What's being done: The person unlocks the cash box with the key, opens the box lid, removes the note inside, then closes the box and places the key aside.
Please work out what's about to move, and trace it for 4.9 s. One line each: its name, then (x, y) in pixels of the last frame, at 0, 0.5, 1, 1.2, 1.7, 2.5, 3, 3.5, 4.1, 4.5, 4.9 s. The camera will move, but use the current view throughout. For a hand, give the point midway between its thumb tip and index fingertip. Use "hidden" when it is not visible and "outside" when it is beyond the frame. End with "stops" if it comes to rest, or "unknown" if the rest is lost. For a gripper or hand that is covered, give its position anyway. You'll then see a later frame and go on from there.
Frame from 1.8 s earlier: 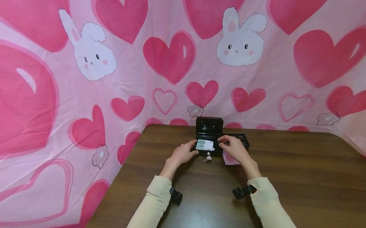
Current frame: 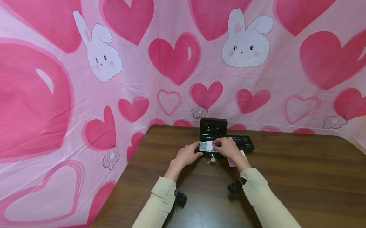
green 50-yuan banknote: (207, 146) (207, 146) (208, 144) (209, 143) (218, 141) (229, 138) (235, 141) (242, 145) (251, 151) (255, 155) (257, 157)
right hand: (214, 147) (212, 145) (214, 144) (215, 143) (223, 139) (237, 136) (242, 138) (248, 142) (257, 146) (260, 149) (263, 154)

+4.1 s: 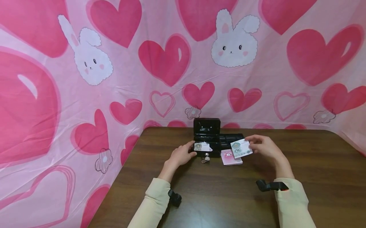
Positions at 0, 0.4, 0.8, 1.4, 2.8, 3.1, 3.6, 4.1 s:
green 50-yuan banknote: (241, 148) (246, 152) (248, 154) stops
right hand: (249, 144) (252, 147) (255, 152) (258, 153) (239, 142) (236, 141) (230, 140) (222, 142)

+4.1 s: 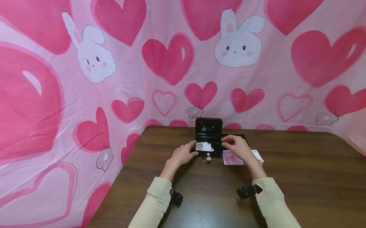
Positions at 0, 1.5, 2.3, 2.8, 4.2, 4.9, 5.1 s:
brown 20-yuan banknote: (204, 146) (202, 146) (202, 146) (201, 145) (215, 140) (221, 142) (222, 143)
right hand: (224, 142) (209, 146) (207, 144) (206, 145) (222, 137) (228, 138) (230, 139)

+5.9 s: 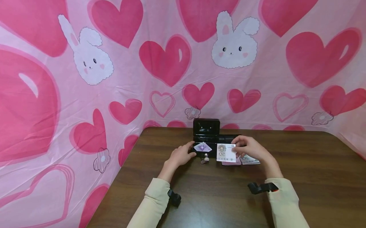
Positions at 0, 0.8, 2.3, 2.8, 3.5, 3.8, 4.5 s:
brown 20-yuan banknote: (226, 153) (232, 165) (231, 173) stops
right hand: (233, 148) (239, 160) (237, 160) (231, 157) (223, 149) (220, 147) (213, 147)

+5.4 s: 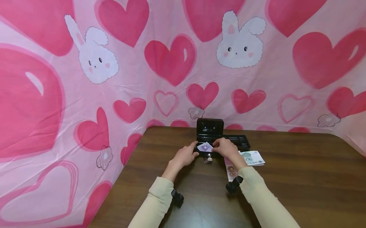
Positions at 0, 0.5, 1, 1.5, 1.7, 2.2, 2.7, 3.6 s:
purple 5-yuan banknote: (205, 148) (205, 147) (205, 147) (208, 144) (211, 142) (220, 143) (230, 147) (246, 159)
right hand: (213, 148) (212, 149) (213, 147) (215, 143) (218, 141) (230, 142) (239, 141) (252, 151)

